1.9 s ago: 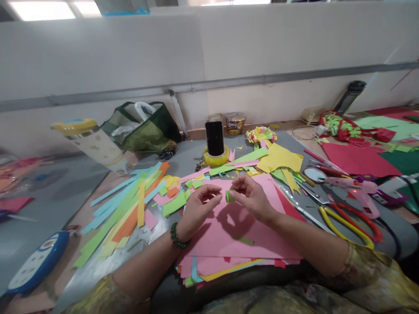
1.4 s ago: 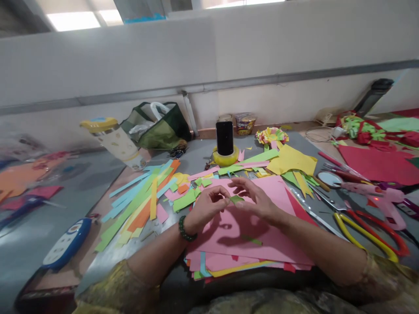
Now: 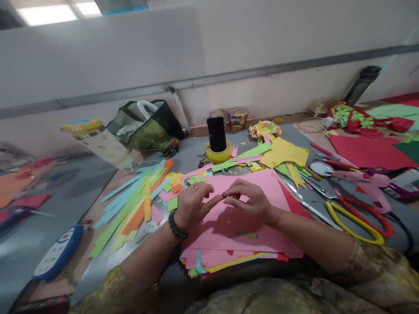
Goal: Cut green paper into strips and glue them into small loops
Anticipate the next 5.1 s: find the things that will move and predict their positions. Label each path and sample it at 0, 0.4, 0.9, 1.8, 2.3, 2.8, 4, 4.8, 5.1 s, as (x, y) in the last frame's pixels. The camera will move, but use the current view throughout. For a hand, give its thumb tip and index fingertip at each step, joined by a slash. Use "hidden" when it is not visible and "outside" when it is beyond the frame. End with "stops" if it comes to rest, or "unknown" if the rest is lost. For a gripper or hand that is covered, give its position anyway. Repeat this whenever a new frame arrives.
left hand: (224, 194)/(211, 198) (227, 197)/(222, 199) (224, 192)/(214, 193) (221, 195)/(214, 200) (187, 189)/(180, 193) (181, 203)/(176, 194) (191, 182)/(189, 181) (190, 174)/(188, 174) (197, 181)/(199, 173)
right hand: (224, 199)/(222, 198) (226, 197)/(229, 203) (232, 194)/(249, 204) (226, 225)/(250, 223) (228, 199)/(241, 206) (225, 193)/(240, 200) (197, 185)/(197, 181) (207, 172)/(202, 173) (208, 172)/(202, 172)

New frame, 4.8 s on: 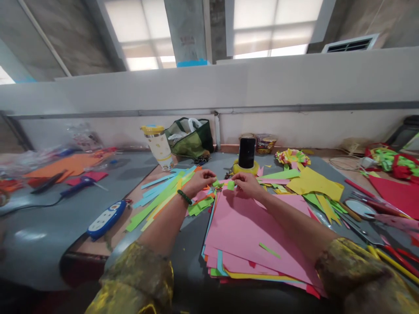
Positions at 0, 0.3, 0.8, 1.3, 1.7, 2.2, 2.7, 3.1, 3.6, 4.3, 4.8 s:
bunch of green paper loops: (228, 185) (230, 185) (230, 183) (229, 189) (236, 180) (238, 180) (236, 183) (236, 184) (234, 185) (235, 188) (239, 181)
left hand: (220, 180)/(217, 181) (222, 190)/(225, 183) (227, 176)/(220, 184) (236, 183)/(226, 184) (217, 201)/(207, 193) (197, 207)/(200, 199) (205, 202)/(199, 194) (196, 211)/(197, 201) (212, 184)/(207, 176) (230, 192)/(228, 182) (198, 192)/(193, 188)
right hand: (234, 182)/(230, 182) (234, 183)/(230, 181) (233, 181)/(232, 180) (218, 180)/(226, 183) (226, 181)/(231, 177) (226, 183)/(231, 179) (224, 186)/(229, 183) (225, 186)/(229, 182) (223, 190)/(226, 185) (224, 184)/(227, 183) (232, 180)/(234, 175)

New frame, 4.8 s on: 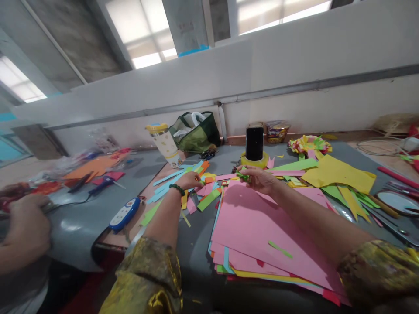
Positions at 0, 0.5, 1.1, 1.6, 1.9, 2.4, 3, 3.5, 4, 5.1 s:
bunch of green paper loops: (244, 176) (241, 178) (241, 178) (223, 180) (314, 140) (372, 156) (306, 199) (306, 205) stops
left hand: (205, 187)/(199, 183) (224, 178)/(222, 170) (238, 190)/(232, 162) (247, 201)/(241, 195) (244, 181)/(231, 186) (259, 204)/(255, 185) (239, 177)/(236, 178) (211, 151)/(218, 161) (229, 162)/(231, 172) (215, 156)/(220, 164)
right hand: (237, 174)/(239, 170) (238, 182)/(235, 174) (231, 181)/(236, 175) (212, 179)/(222, 171) (292, 131)/(299, 130) (338, 154)/(352, 153) (296, 201)/(292, 190) (310, 179)/(307, 176) (302, 188)/(305, 189) (296, 183)/(300, 156)

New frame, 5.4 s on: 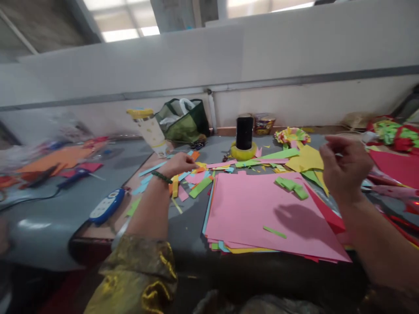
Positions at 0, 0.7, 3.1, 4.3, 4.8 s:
pink hot glue gun: (399, 194) (399, 194) (293, 198) (285, 196) (375, 184)
short green paper strip, glued into a loop: hidden (200, 178) (255, 202) (253, 202) (253, 198)
left hand: (201, 170)/(193, 172) (205, 181)/(196, 183) (249, 198)/(256, 202) (248, 198)/(256, 203) (253, 192)/(250, 200)
right hand: (319, 145)/(317, 142) (281, 167)/(276, 164) (288, 207)/(300, 219) (279, 206)/(301, 220) (341, 191)/(325, 188)

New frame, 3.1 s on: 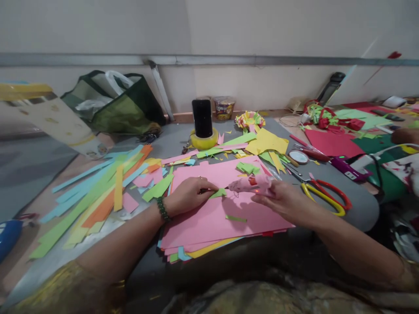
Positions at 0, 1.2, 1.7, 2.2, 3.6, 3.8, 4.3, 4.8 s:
pink hot glue gun: (252, 184) (243, 184) (320, 163) (336, 164) stops
short green paper strip, glued into a loop: (219, 193) (218, 193) (215, 191) (207, 175) (210, 174) (211, 174) (215, 180) (216, 183)
left hand: (213, 191)/(220, 193) (212, 191)/(221, 193) (215, 185)/(213, 193) (214, 180)/(203, 176) (214, 175)/(205, 181) (215, 177)/(207, 183) (213, 183)/(213, 190) (212, 184)/(214, 193)
right hand: (248, 194)/(259, 202) (240, 195)/(260, 203) (290, 174)/(278, 170) (318, 164)/(324, 171) (218, 186)/(210, 187) (217, 182)/(214, 186) (210, 183)/(226, 181) (211, 185)/(226, 183)

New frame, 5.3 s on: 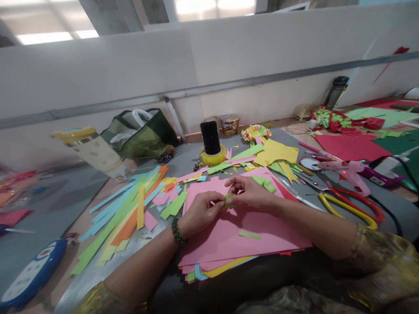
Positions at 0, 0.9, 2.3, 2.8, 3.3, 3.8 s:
short green paper strip, glued into a loop: (228, 200) (230, 197) (255, 188) stops
short green paper strip: hidden hidden (166, 213) (177, 200) (196, 195) (217, 205)
left hand: (225, 202)/(228, 210) (229, 207)/(227, 204) (170, 189)/(163, 191) (182, 199)/(172, 201) (201, 191)/(190, 192) (227, 197)/(220, 206)
right hand: (227, 203)/(226, 188) (228, 202)/(224, 187) (252, 161)/(261, 166) (255, 154)/(259, 160) (223, 188)/(225, 188) (223, 192)/(222, 186)

